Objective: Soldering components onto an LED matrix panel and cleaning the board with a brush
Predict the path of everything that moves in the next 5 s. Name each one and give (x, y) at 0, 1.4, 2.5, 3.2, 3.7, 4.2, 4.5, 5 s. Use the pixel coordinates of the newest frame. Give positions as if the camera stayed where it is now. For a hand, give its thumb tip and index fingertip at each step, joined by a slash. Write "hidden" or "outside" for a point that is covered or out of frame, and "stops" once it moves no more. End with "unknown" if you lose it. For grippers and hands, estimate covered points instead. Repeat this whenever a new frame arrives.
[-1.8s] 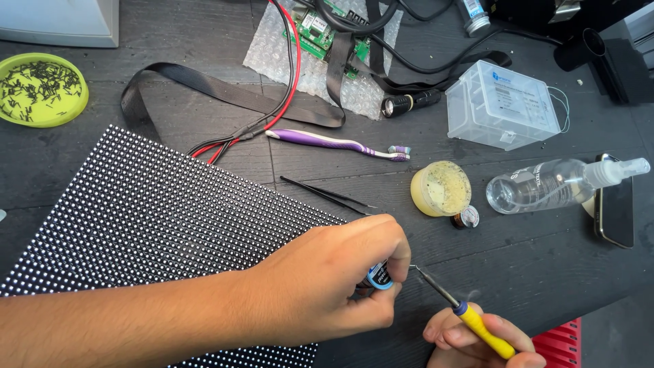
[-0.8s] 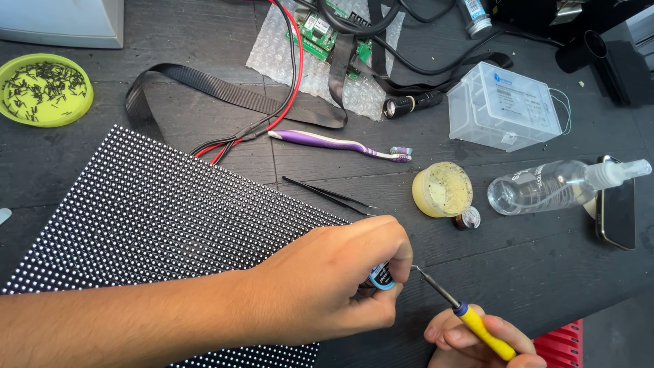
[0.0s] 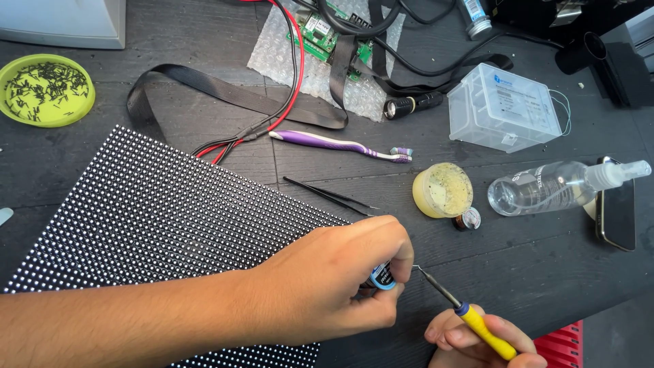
yellow and blue soldering iron: (482, 329) (483, 329) (483, 329) (482, 329) (479, 329) (493, 346) outside (501, 359)
small blue spool of solder wire: (380, 276) (381, 277) (380, 275) (380, 276) (378, 265) (363, 221) (362, 166) (339, 171)
left hand: (387, 301)/(393, 280) (387, 301)/(393, 280) (386, 298)/(391, 281) (386, 300)/(392, 279) (397, 286)/(395, 264) (418, 251)/(417, 219) (423, 218)/(409, 173) (392, 198)/(395, 186)
right hand: (537, 365)/(488, 318) (534, 364)/(489, 319) (535, 364)/(490, 320) (535, 363)/(488, 320) (533, 364)/(488, 321) outside/(491, 328) outside/(491, 349) outside/(476, 362)

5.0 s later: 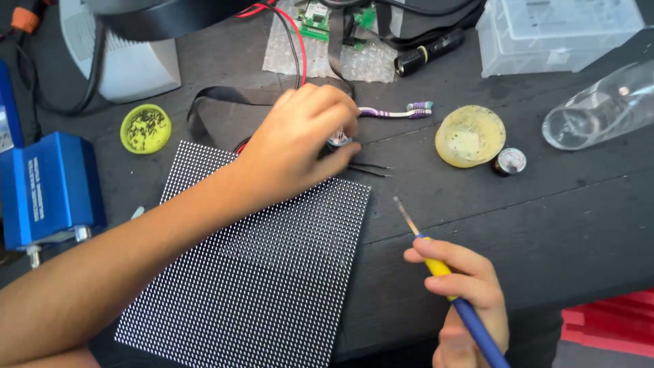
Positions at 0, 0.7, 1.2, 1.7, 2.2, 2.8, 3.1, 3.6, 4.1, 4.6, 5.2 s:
yellow and blue soldering iron: (447, 281) (408, 257) (398, 268) (397, 260) (396, 255) (394, 255) (394, 255) (394, 255) (393, 254) (393, 254) (395, 249)
left hand: (356, 151)/(348, 140) (367, 170)/(362, 170) (381, 163)/(375, 162) (384, 160)/(378, 165) stops
right hand: (457, 323)/(432, 286) (407, 280)/(401, 255) (392, 303)/(389, 260) (393, 293)/(388, 252) (391, 287)/(386, 247) (389, 285)/(386, 245) (390, 283)/(388, 244) (391, 282)/(388, 244) (391, 278)/(391, 241) (391, 279)/(390, 241) (390, 269)/(393, 236)

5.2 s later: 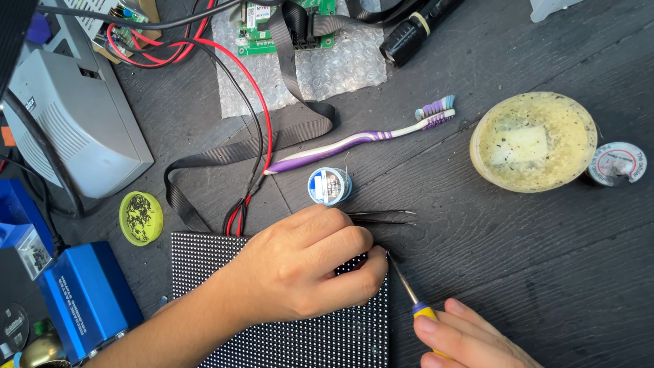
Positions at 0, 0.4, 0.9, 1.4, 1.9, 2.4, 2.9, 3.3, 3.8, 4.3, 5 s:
right hand: (435, 360)/(427, 323) (435, 361)/(425, 320) (431, 361)/(426, 324) (437, 364)/(424, 328) outside/(424, 344) outside/(422, 339) outside/(421, 348) stops

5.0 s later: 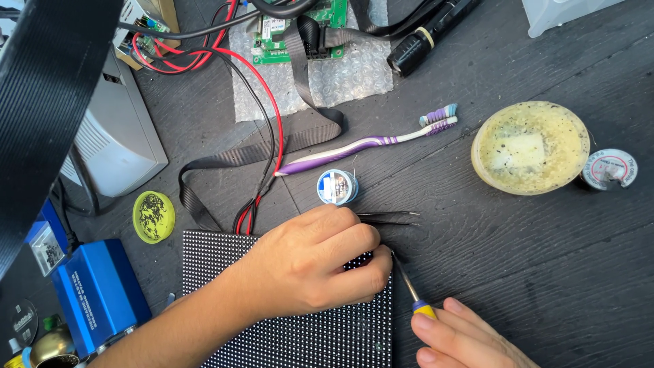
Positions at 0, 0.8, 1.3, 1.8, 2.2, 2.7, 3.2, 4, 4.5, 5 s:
yellow and blue soldering iron: (434, 332) (448, 336) (445, 335) (443, 333) (442, 333) (439, 331) (436, 332) stops
left hand: (384, 252)/(375, 259) (385, 267)/(370, 259) (383, 255)/(376, 256) (384, 251)/(378, 256) (381, 247)/(379, 255) (380, 245)/(375, 257) (381, 246)/(375, 258) (380, 252)/(374, 259) stops
right hand: outside/(426, 343) outside/(437, 328) outside/(434, 324) outside/(430, 330) (443, 367)/(430, 324) (440, 356)/(428, 322) (440, 360)/(428, 336) outside/(424, 344) stops

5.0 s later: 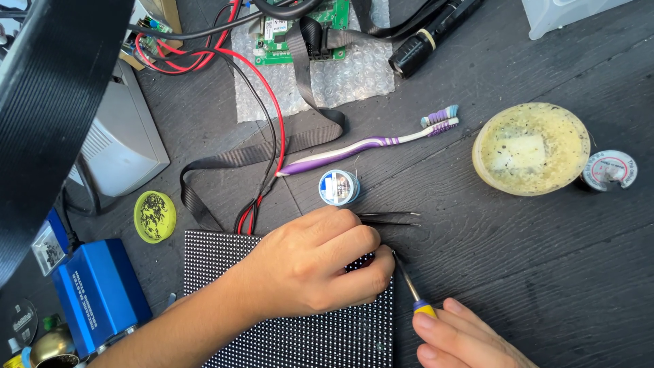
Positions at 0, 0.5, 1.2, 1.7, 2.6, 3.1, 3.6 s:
yellow and blue soldering iron: (434, 333) (435, 333) (437, 333) (472, 336) (488, 328) (484, 342) outside
left hand: (382, 250)/(377, 259) (383, 248)/(377, 259) (385, 249)/(379, 257) (377, 266)/(373, 257) (373, 303)/(392, 289) (351, 316)/(373, 297) outside/(343, 338)
right hand: outside/(425, 343) outside/(426, 345) outside/(428, 346) outside/(467, 327) outside/(475, 322) outside/(481, 357) outside

